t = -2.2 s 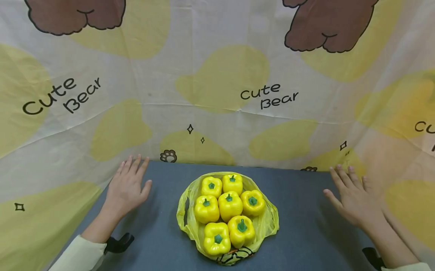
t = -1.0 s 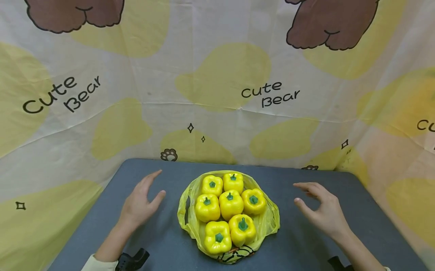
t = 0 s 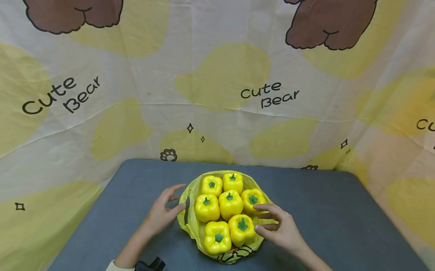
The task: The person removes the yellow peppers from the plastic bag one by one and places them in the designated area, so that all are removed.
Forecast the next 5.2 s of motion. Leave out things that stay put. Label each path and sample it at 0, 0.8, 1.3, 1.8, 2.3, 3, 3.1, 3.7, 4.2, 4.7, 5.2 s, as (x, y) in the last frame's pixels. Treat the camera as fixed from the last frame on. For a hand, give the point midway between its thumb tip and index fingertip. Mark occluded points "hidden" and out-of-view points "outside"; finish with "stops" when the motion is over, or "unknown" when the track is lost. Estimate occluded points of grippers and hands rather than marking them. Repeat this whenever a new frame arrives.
yellow bell pepper: (241, 230) (241, 230) (241, 230) (241, 228) (242, 229) (247, 223) (248, 221) (271, 196) (287, 187) (292, 187) (292, 188)
left hand: (182, 195) (191, 198) (192, 201) (193, 201) stops
right hand: (252, 216) (239, 227) (238, 228) (237, 227) (237, 228) (242, 222) (244, 220) (267, 194) (284, 185) (290, 185) (289, 184)

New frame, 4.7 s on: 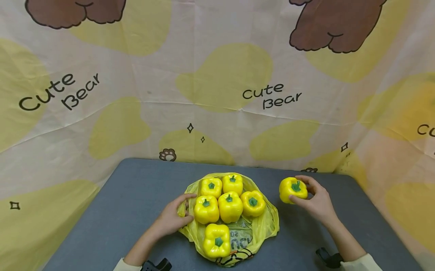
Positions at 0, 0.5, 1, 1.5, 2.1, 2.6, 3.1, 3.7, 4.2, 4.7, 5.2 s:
right hand: (291, 188) (290, 187) (286, 186) (284, 186) (284, 186) (283, 185) (282, 185) (285, 183) (287, 182) (272, 189) (256, 195)

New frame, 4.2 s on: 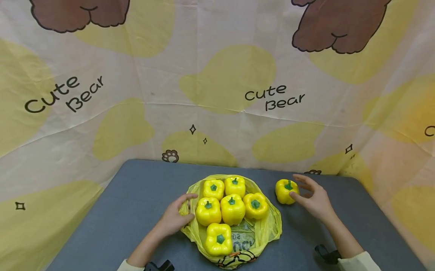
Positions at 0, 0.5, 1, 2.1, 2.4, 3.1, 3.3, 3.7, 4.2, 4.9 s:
yellow bell pepper: (255, 205) (255, 205) (255, 205) (255, 205) (254, 205) (256, 204) (256, 204) (258, 203) (267, 199) (296, 187)
right hand: (290, 184) (275, 192) (259, 197) (250, 203) (249, 204) (249, 203) (249, 204) (252, 202) (260, 198) (290, 186)

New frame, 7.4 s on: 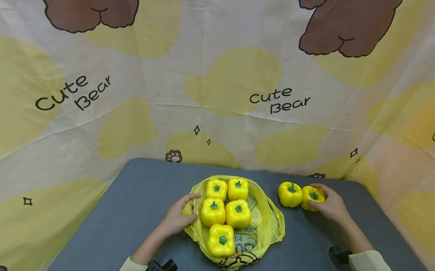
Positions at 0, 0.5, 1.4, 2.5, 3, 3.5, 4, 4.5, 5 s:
right hand: (307, 194) (307, 194) (305, 190) (257, 202) (245, 205) (238, 207) (235, 209) (234, 209) (238, 207)

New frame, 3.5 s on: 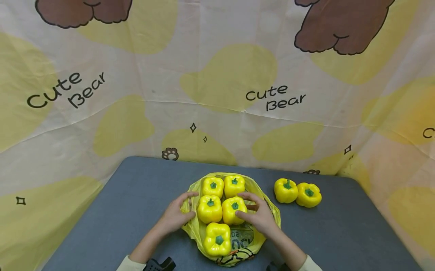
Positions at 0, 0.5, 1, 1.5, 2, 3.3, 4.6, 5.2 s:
yellow bell pepper: (235, 211) (235, 210) (235, 210) (239, 210) (247, 207) (298, 185) (340, 189) (337, 196)
right hand: (234, 204) (231, 205) (231, 206) (235, 204) (242, 201) (296, 178) (339, 183) (338, 190)

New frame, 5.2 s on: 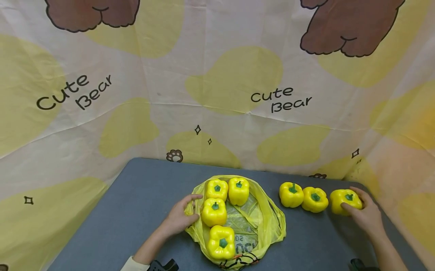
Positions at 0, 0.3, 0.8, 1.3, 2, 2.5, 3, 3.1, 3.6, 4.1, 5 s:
right hand: (346, 196) (344, 197) (342, 198) (341, 198) (341, 196) (338, 190) (322, 184) (317, 183) (292, 181) (273, 181) (245, 187)

